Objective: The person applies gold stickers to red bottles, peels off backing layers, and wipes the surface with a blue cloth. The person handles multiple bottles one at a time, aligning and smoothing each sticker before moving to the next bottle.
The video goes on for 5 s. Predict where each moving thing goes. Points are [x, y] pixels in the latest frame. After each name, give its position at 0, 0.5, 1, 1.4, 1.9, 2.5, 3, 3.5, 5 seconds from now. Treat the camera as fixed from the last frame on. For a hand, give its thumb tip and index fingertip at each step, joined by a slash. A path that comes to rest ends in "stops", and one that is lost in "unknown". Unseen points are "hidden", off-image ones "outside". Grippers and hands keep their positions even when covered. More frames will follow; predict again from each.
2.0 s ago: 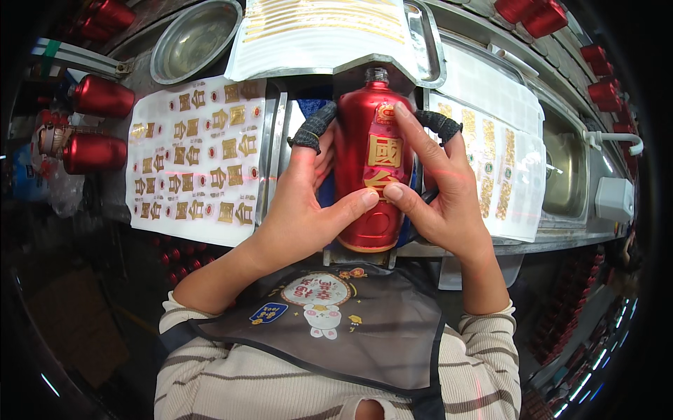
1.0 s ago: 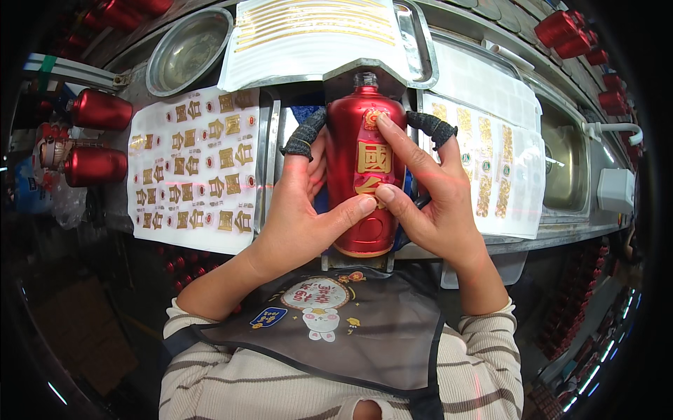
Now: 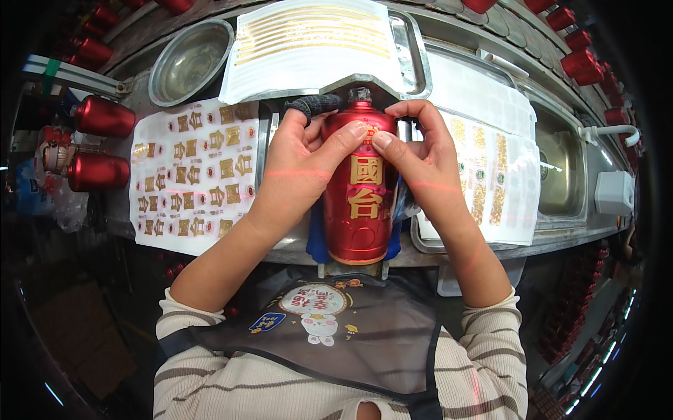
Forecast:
blue squeegee: hidden [408, 200] [410, 194] [408, 194] [407, 200] [407, 197] [414, 184] [417, 197] [406, 231]
left hand: [358, 121]/[341, 109] [368, 117]/[344, 109] [362, 120]/[339, 115] [358, 122]/[341, 111] [363, 128]/[337, 115] [363, 126]/[337, 113] [369, 113]/[342, 106] [376, 125]/[338, 115] [367, 203]/[329, 173]
right hand: [375, 137]/[388, 117] [384, 126]/[393, 113] [383, 125]/[391, 114] [379, 127]/[391, 113] [376, 135]/[388, 111] [375, 130]/[388, 110] [384, 121]/[391, 109] [399, 130]/[393, 107] [382, 159]/[403, 129]

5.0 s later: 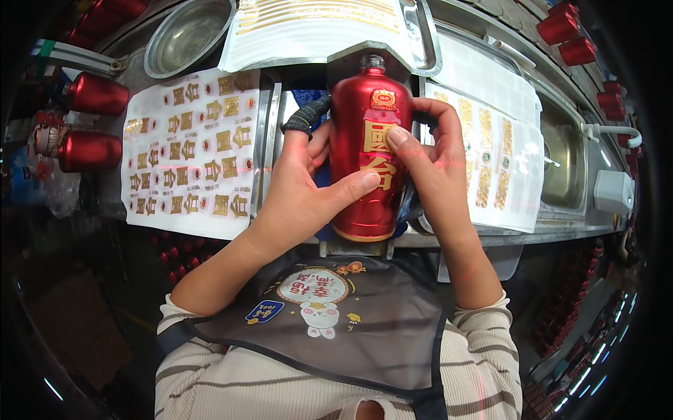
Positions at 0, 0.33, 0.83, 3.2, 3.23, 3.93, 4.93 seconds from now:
red bottle with gold characters: [369, 149] [368, 150] [367, 151] [352, 151] [353, 151] [350, 149] [365, 150]
blue squeegee: [413, 208] [413, 206] [408, 192] hidden hidden hidden hidden
left hand: [374, 176]/[333, 145] [374, 174]/[332, 144] [382, 113]/[339, 101] [350, 102]/[327, 75] [349, 103]/[327, 76] [342, 105]/[321, 84] [354, 163]/[321, 145]
right hand: [390, 130]/[411, 104] [391, 128]/[411, 104] [388, 115]/[410, 97] [361, 109]/[384, 93] [363, 109]/[386, 92] [359, 113]/[385, 91] [397, 158]/[401, 126]

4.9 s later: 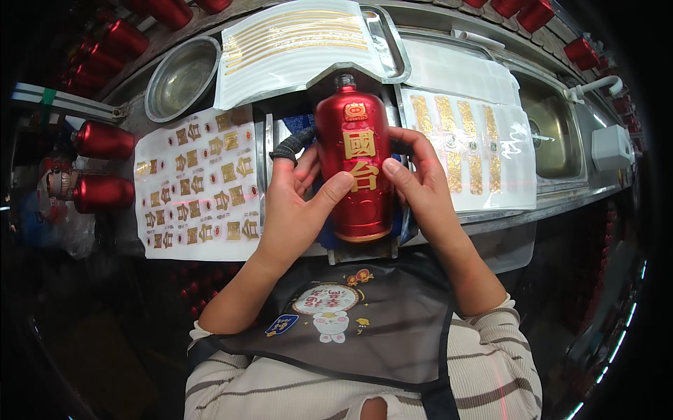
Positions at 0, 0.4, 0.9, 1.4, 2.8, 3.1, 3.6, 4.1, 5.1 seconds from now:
blue squeegee: hidden [410, 216] [406, 222] [435, 180] [410, 155] [386, 170] [383, 179] [410, 154] hidden
left hand: [346, 172]/[316, 162] [352, 175]/[318, 165] [354, 180]/[324, 159] [371, 181]/[329, 157] [361, 197]/[349, 163] [339, 198]/[331, 164] [335, 135]/[334, 112] [335, 132]/[332, 109] [315, 207]/[308, 164]
right hand: [386, 161]/[387, 132] [385, 162]/[389, 131] [379, 171]/[390, 130] [429, 133]/[414, 128] [408, 147]/[416, 126] [390, 160]/[401, 142] [381, 171]/[390, 149] [409, 143]/[414, 127] [337, 162]/[335, 150]

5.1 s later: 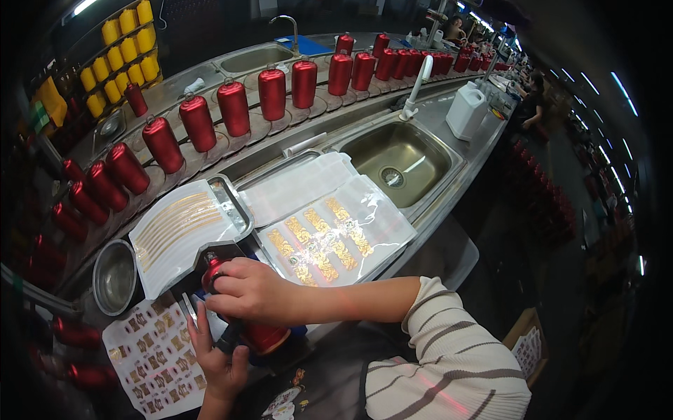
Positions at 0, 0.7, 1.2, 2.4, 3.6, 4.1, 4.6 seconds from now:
blue squeegee: hidden [285, 300] [300, 279] hidden [293, 295] [295, 293] [286, 306]
left hand: [238, 344]/[221, 318] [241, 304]/[222, 290] [256, 314]/[238, 297] [222, 294]/[218, 281] [256, 340]/[246, 320] [251, 340]/[244, 323] [248, 317]/[243, 304]
right hand: [231, 310]/[223, 303] [281, 293]/[285, 275] [293, 273]/[294, 260] [268, 328]/[263, 312] [281, 275]/[276, 270] [289, 292]/[289, 273] [281, 307]/[279, 283]

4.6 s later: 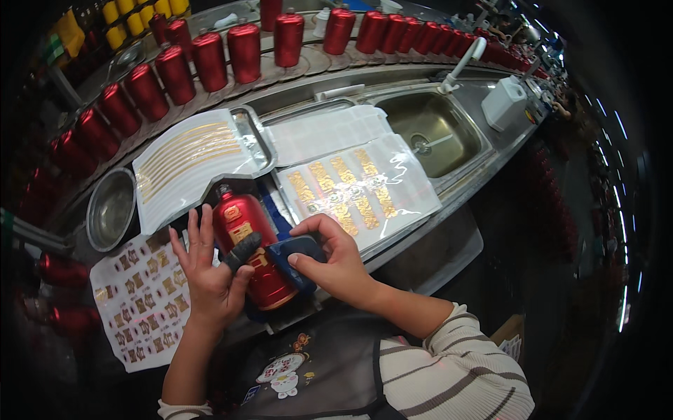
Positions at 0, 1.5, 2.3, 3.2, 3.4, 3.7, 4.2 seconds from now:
blue squeegee: [297, 258] [293, 236] [375, 186] [369, 227] [357, 218] [378, 209] [421, 221]
left hand: [253, 265]/[249, 249] [233, 232]/[215, 211] [180, 257]/[186, 243] [184, 271]/[177, 254] [158, 252]/[155, 239] [134, 240]/[135, 235] [139, 253]/[143, 248]
right hand: [291, 259]/[293, 232] [292, 230]/[293, 214] [349, 157]/[351, 160] [336, 204]/[335, 201] [325, 196]/[322, 192] [353, 182]/[351, 178] [400, 208]/[392, 185]

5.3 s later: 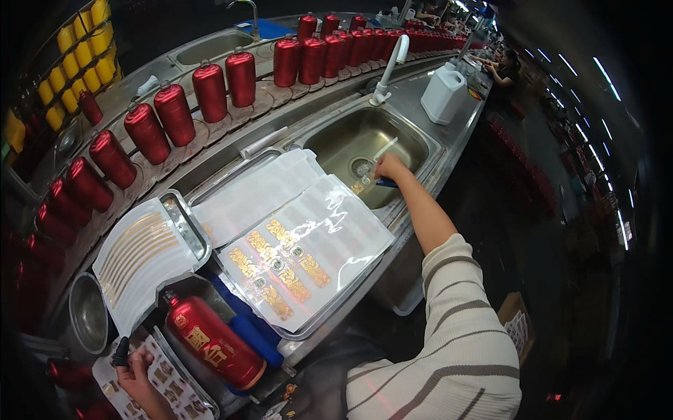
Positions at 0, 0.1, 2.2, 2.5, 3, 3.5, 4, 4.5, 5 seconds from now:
blue squeegee: [387, 183] [387, 183] hidden [299, 357] [296, 353] [298, 342] [288, 364] [287, 364] [286, 371]
gold band sticker with green seal: [365, 181] [364, 181] [228, 401] [219, 380] [222, 376] [233, 361] [223, 375] stops
left hand: [130, 353]/[129, 348] [131, 354]/[130, 349] [210, 402]/[192, 388] [202, 379]/[184, 364] [204, 374]/[195, 369] [195, 366]/[176, 352] [220, 369]/[188, 337] [226, 373]/[187, 337] [227, 370]/[189, 336]
right hand: [372, 176]/[376, 171] [372, 179]/[376, 173] [267, 369]/[274, 362] [255, 341]/[260, 337] [252, 337]/[257, 333] [256, 323]/[253, 319] [238, 352]/[233, 319] [237, 357]/[233, 317] [239, 365]/[229, 316]

